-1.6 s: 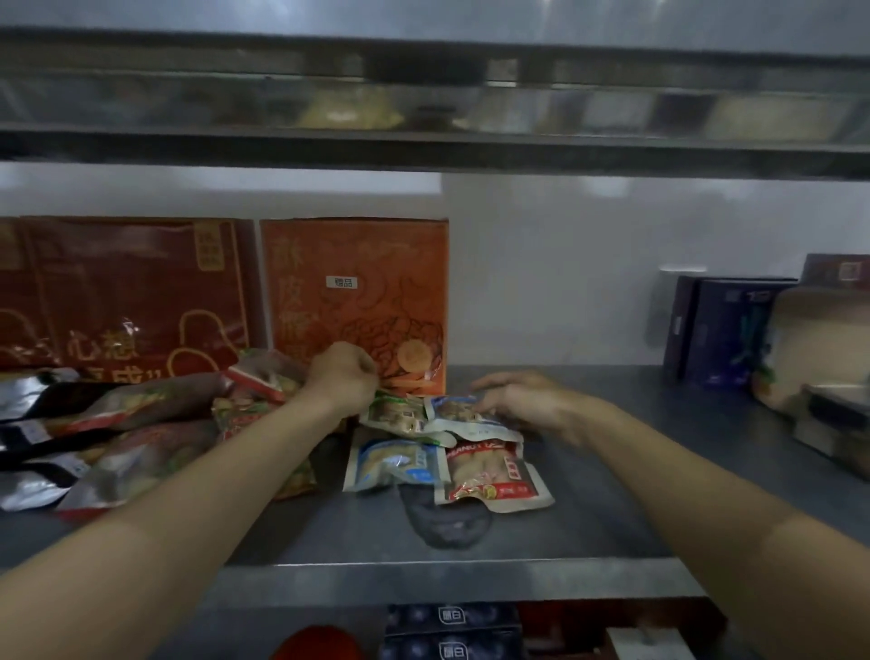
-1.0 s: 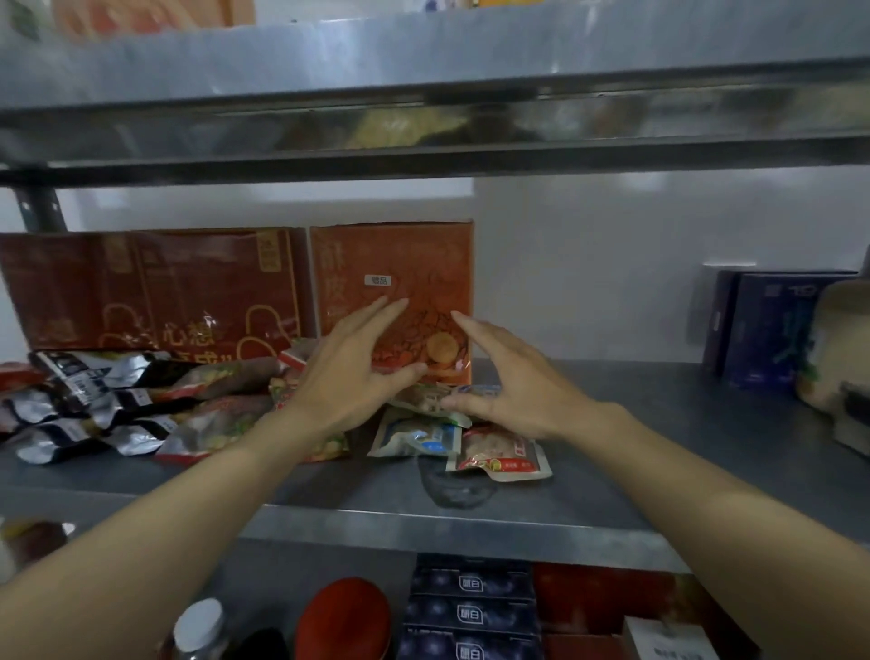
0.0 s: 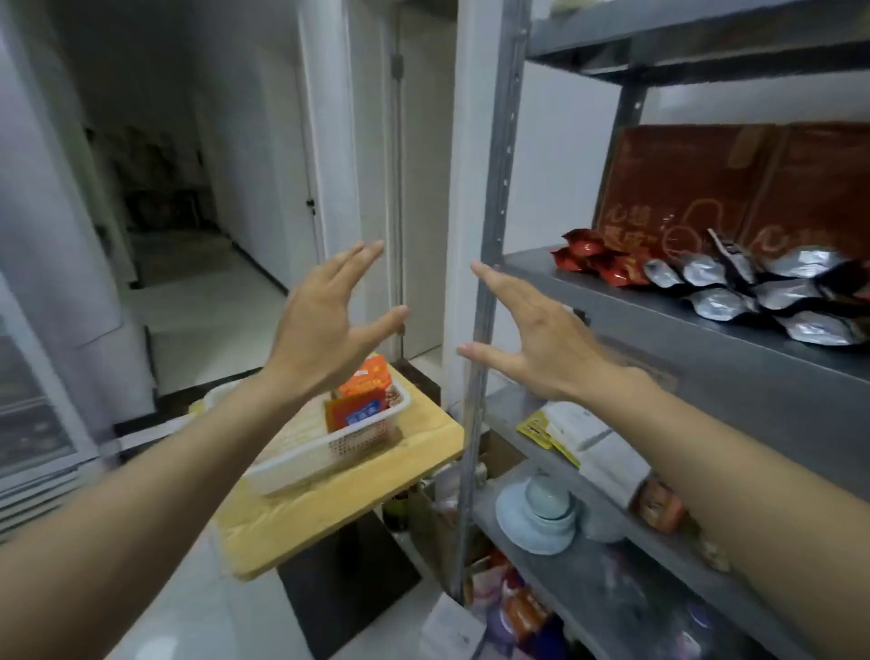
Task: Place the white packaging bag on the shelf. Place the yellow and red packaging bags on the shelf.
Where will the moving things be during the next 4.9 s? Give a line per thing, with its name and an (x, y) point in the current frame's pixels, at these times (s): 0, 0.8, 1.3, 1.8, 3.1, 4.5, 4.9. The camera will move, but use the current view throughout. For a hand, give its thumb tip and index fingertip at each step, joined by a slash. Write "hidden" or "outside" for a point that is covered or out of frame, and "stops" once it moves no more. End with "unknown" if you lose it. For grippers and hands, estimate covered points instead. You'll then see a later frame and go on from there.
yellow pine nut bag: (356, 393) (356, 393) (352, 401) (353, 412) (330, 327) outside outside
red macadamia nut bag: (357, 411) (357, 411) (350, 409) (354, 416) (385, 310) hidden hidden
left hand: (407, 303)/(380, 238) (318, 360)/(313, 328) (333, 412)/(340, 396) (329, 424)/(347, 415) (324, 306)/(325, 296) outside outside
right hand: (459, 344)/(474, 253) (351, 363)/(355, 329) (367, 403)/(369, 392) (367, 407)/(367, 404) (407, 292)/(412, 279) unknown

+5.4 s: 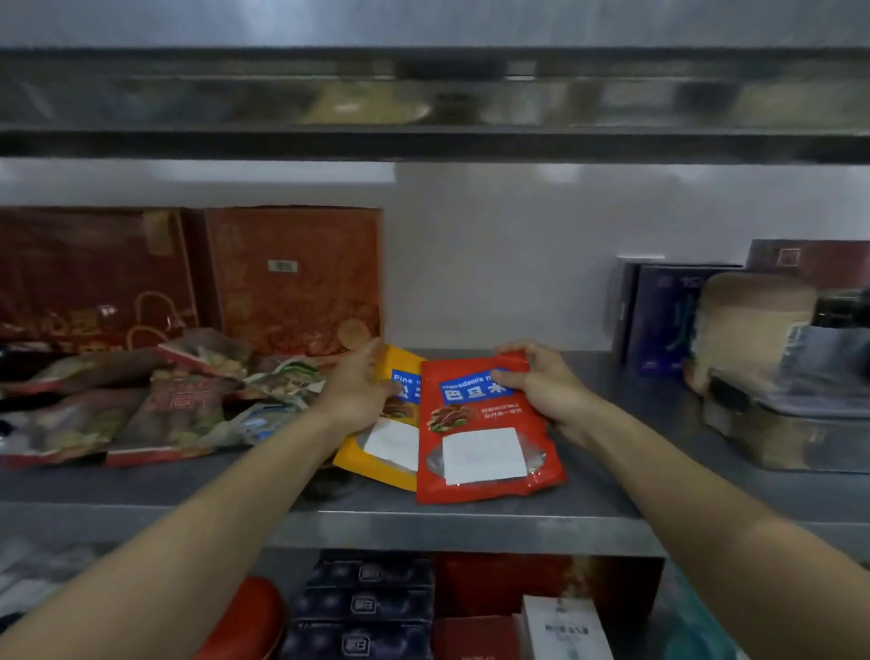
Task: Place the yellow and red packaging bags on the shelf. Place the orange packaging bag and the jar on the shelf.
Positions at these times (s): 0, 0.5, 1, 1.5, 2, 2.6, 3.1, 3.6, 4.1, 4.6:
yellow pine nut bag: (389, 419) (402, 422) (402, 441) stops
red macadamia nut bag: (481, 429) (495, 430) stops
left hand: (399, 384)/(395, 343) (399, 390)/(393, 346) (409, 370)/(391, 321) (276, 392)/(243, 304) unknown
right hand: (489, 369)/(495, 349) (505, 382)/(518, 357) (446, 393)/(459, 326) (295, 411)/(326, 312) unknown

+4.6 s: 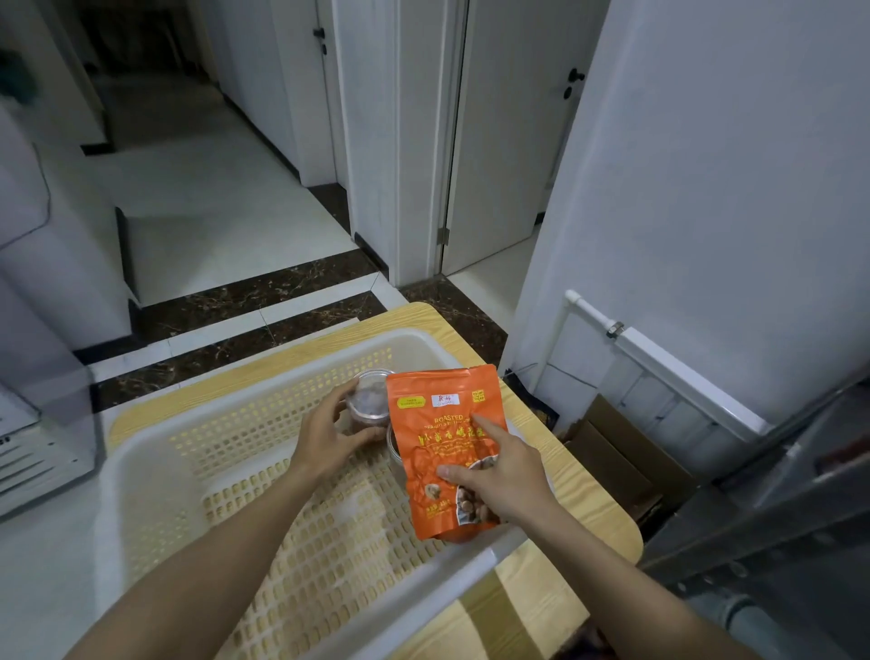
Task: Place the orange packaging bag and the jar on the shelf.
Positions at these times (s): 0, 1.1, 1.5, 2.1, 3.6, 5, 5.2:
orange snack bag: (449, 449) (489, 345) (818, 485) hidden hidden hidden hidden
jar with brown and yellow label: (371, 406) (327, 436) (401, 574) hidden hidden hidden hidden
left hand: (384, 430)/(359, 381) (352, 460)/(322, 367) (429, 650)/(407, 441) unknown
right hand: (439, 463)/(477, 407) (496, 379)/(512, 293) (791, 540)/(869, 354) unknown

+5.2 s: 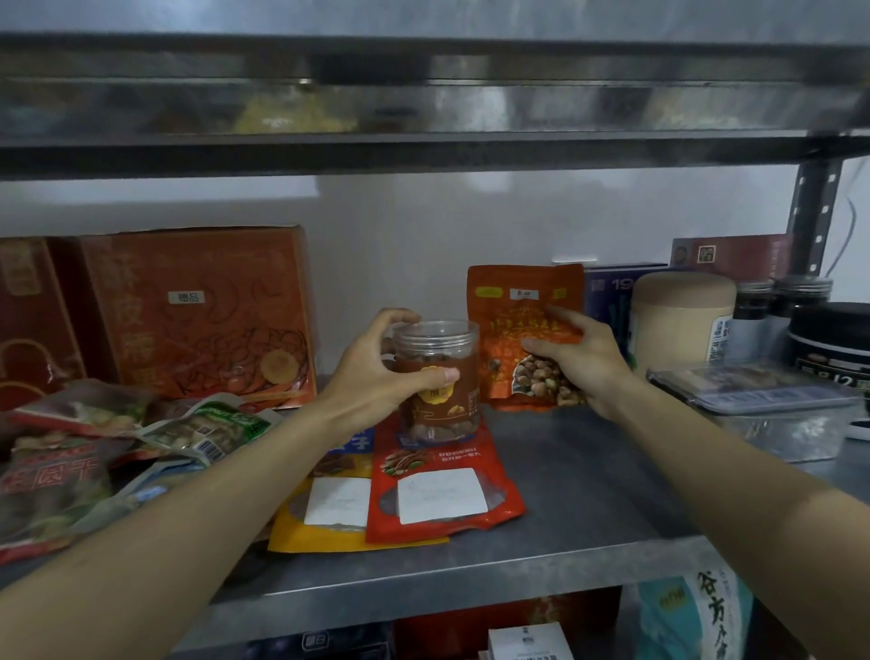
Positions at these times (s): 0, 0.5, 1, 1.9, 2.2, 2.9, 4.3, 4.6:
orange snack bag: (526, 336) (529, 336) (538, 329) (538, 326) (541, 326) (533, 291) hidden (398, 382)
jar with brown and yellow label: (438, 381) (470, 383) (517, 401) (524, 411) (525, 411) stops
left hand: (454, 371)/(426, 317) (490, 373)/(459, 319) (540, 391)/(512, 331) (552, 405)/(523, 343) (547, 412)/(523, 342) (485, 305)/(467, 269) unknown
right hand: (521, 337)/(545, 303) (525, 338)/(548, 304) (532, 336)/(558, 307) (538, 338)/(560, 305) (541, 336)/(563, 303) (531, 292)/(554, 256) (453, 309)/(466, 270) (458, 305)/(473, 266)

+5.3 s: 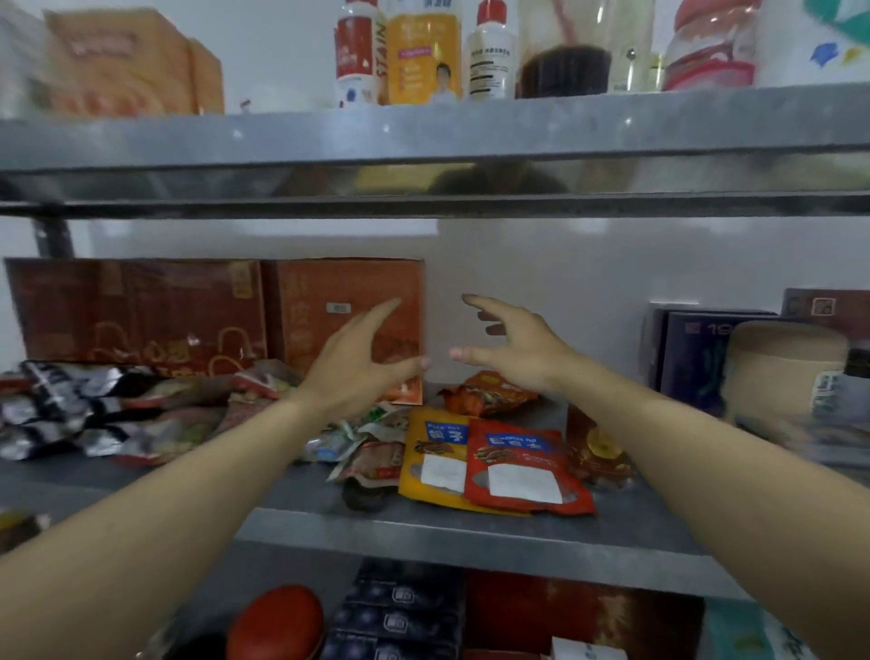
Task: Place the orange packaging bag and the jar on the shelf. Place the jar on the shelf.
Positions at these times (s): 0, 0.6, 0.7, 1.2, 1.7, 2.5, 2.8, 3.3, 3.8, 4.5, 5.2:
left hand: (429, 356)/(397, 291) outside outside outside outside outside outside outside outside outside outside
right hand: (447, 350)/(461, 290) outside outside outside outside outside outside outside outside outside outside

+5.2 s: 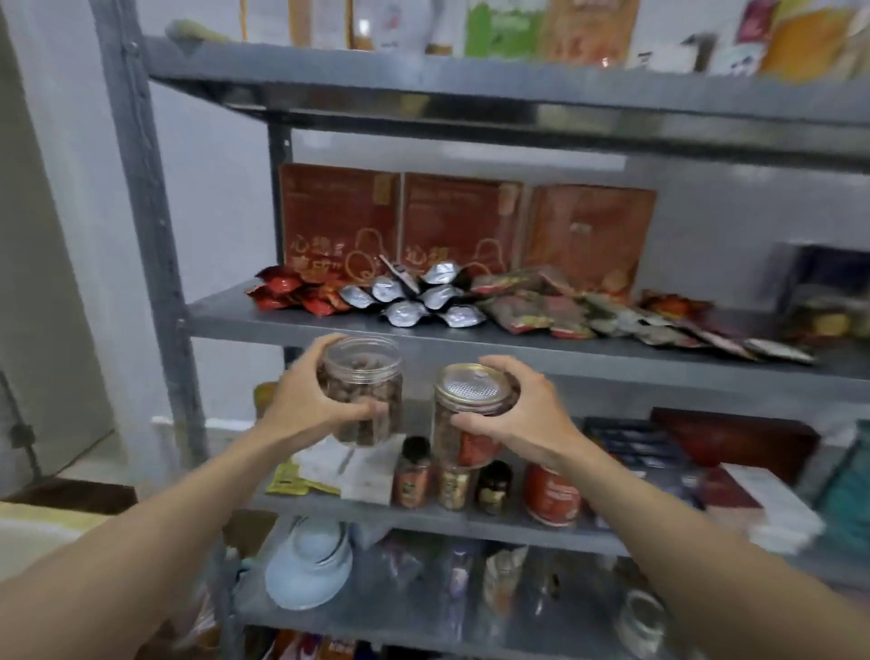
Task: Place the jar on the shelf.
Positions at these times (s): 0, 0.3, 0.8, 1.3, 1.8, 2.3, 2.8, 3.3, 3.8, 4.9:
clear nut jar with silver lid: (363, 391) (570, 361) (731, 300) (783, 301) (782, 302) (783, 296) (788, 307) (782, 310) stops
jar with red label and gold rim: (472, 415) (687, 409) (847, 357) outside outside (831, 322) (844, 325) (860, 333) (865, 332) (858, 333)
left hand: (388, 407)/(357, 339) (603, 375)/(563, 315) (762, 308)/(721, 258) (811, 306)/(780, 264) (814, 307)/(774, 267) (809, 301)/(778, 262) (814, 314)/(781, 276) (816, 315)/(775, 282) (818, 314)/(774, 282) (810, 317)/(770, 282)
right hand: (451, 418)/(473, 360) (669, 411)/(681, 353) (830, 349)/(858, 315) outside (861, 329)/outside (818, 313)/(843, 295) (833, 316)/(861, 295) (855, 325)/(868, 301) (854, 325)/outside (852, 329)/(860, 304)

